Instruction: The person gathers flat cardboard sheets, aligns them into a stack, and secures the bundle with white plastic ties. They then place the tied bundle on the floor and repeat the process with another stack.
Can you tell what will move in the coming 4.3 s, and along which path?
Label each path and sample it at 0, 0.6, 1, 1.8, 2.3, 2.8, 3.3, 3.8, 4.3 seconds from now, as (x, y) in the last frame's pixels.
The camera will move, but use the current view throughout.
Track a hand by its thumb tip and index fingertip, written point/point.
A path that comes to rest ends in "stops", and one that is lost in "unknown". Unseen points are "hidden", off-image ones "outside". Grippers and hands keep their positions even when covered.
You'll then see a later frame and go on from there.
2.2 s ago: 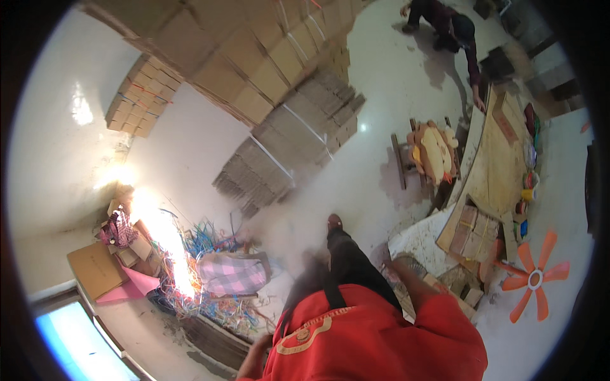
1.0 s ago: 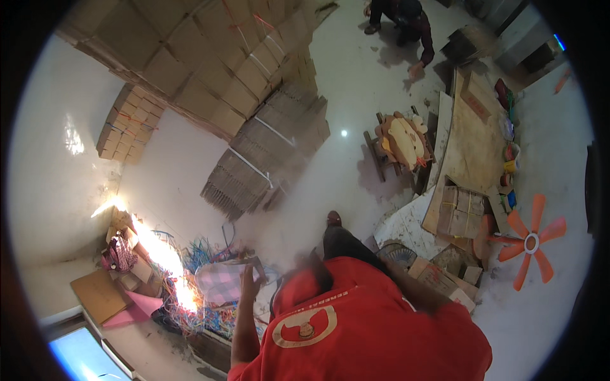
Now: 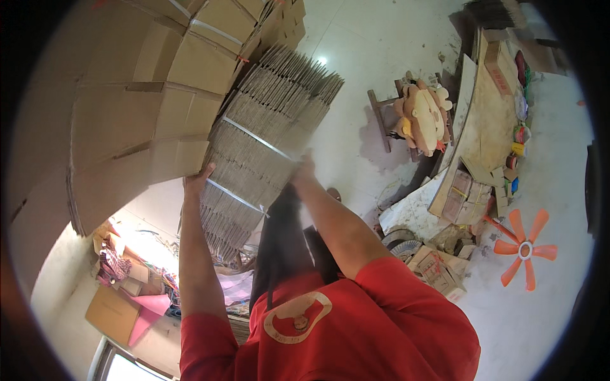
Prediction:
tied bundle of flat cardboard: (255, 157) (256, 149) (252, 146) (248, 144) stops
left hand: (214, 165)/(200, 156) (225, 168)/(206, 155) (264, 176)/(263, 158) (288, 123)/(296, 103) (284, 120)/(295, 100) (280, 121)/(293, 106) stops
right hand: (309, 146)/(297, 152) (297, 140)/(291, 140) (328, 117)/(323, 100) (320, 99)/(313, 94) (309, 97)/(315, 95) (308, 91)/(309, 88) (311, 91)/(311, 85) (311, 92)/(309, 83) (306, 91)/(307, 82)

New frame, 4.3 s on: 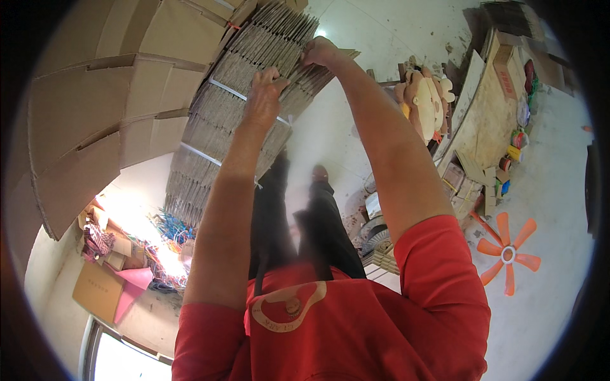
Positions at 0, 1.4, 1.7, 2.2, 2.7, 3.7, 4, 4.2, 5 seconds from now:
right hand: (301, 65)/(304, 54) (297, 69)/(301, 57) (305, 70)/(301, 65) (301, 73)/(299, 64) (302, 82)/(300, 74) (309, 90)/(302, 76) (309, 90)/(301, 69) (311, 91)/(299, 71) (297, 94)/(307, 80)

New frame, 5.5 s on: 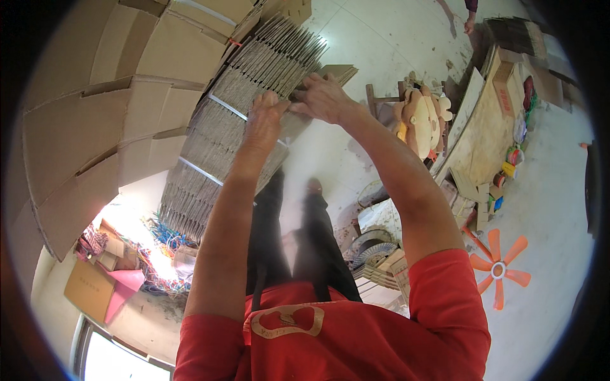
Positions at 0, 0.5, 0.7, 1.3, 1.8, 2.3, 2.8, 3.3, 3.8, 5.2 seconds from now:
left hand: (275, 114)/(288, 101) (275, 112)/(289, 101) (277, 118)/(281, 91) (230, 173)/(219, 151) (312, 310)/(307, 308) (343, 306)/(341, 302) (320, 317)/(318, 313) (294, 330)/(296, 323) (269, 335)/(270, 331) (233, 343)/(233, 341)
right hand: (292, 109)/(300, 97) (292, 103)/(306, 88) (327, 108)/(350, 96) (314, 135)/(327, 126) (243, 156)/(242, 160) (325, 207)/(327, 206) (289, 255)/(288, 248) (224, 280)/(224, 274) (227, 288)/(224, 285) (222, 317)/(221, 317)

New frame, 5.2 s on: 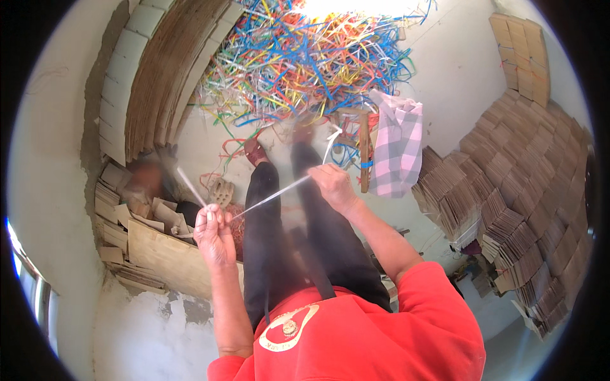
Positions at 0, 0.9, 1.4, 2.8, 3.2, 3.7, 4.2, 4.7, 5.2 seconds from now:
white plastic strap: (274, 195) (236, 151) (259, 141) hidden hidden hidden hidden hidden hidden
white plastic strap: hidden hidden hidden hidden hidden (293, 42) (268, 44) (199, 102) (223, 82)
left hand: (211, 213)/(214, 208) (122, 193)/(125, 194) (235, 158)/(236, 155) (260, 132)/(251, 121) (245, 135)/(239, 126) (273, 62)/(251, 61) (250, 75)/(243, 82) (111, 143)/(115, 150) (92, 176)/(99, 171)
right hand: (315, 180)/(312, 175) (341, 101)/(342, 105) (327, 57)/(328, 47) outside outside (288, 65)/(285, 60) (280, 90)/(278, 84) (305, 48)/(304, 47) (340, 31)/(338, 28)

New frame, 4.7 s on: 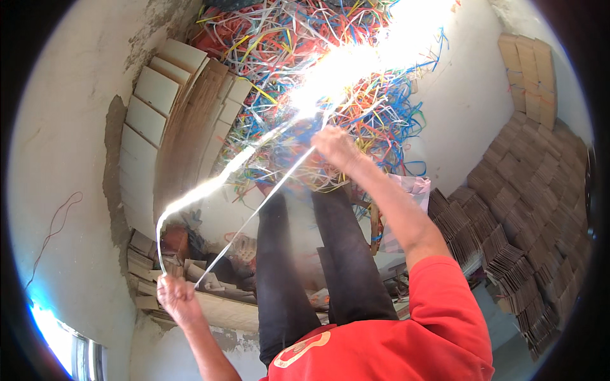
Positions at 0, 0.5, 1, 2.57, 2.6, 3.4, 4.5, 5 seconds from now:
white plastic strap: (234, 238) (249, 210) (237, 250) (265, 237) (266, 237) (265, 242) (265, 232) (277, 236)
short white plastic strap: hidden hidden hidden (223, 64) (218, 77) (286, 193) hidden hidden
left hand: (166, 277)/(171, 280) (147, 285)/(150, 278) (189, 295)/(173, 290) (272, 263)/(272, 265) (271, 263)/(271, 265) (265, 268)/(263, 269) (267, 267)/(265, 269) (282, 264)/(281, 257)
right hand: (319, 148)/(319, 147) (353, 116)/(350, 112) (330, 138)/(330, 138) (256, 72)/(248, 62) (254, 87)/(244, 76) (309, 191)/(302, 187) (336, 43)/(336, 42) (334, 159)/(331, 150)

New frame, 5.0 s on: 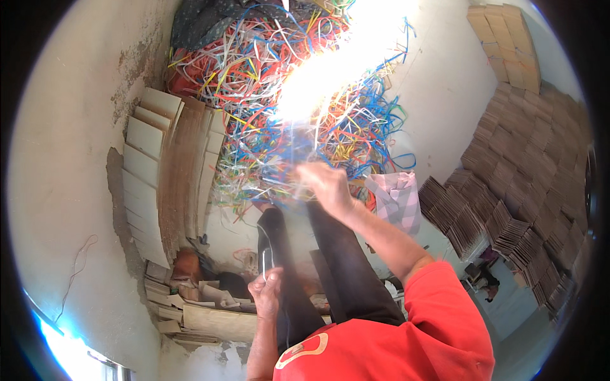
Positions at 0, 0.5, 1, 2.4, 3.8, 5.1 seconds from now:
white plastic strap: (270, 250) (286, 261) (248, 367) outside (277, 336) outside
white plastic strap: (293, 157) (306, 223) (263, 377) outside (275, 322) (237, 309)
left hand: (277, 274)/(277, 268) (291, 292)/(279, 276) outside outside (326, 324)/(324, 323) (301, 318)/(296, 318)
right hand: (306, 175)/(301, 167) (289, 286)/(292, 284) (317, 325)/(310, 325) outside (216, 321)/(207, 315) outside

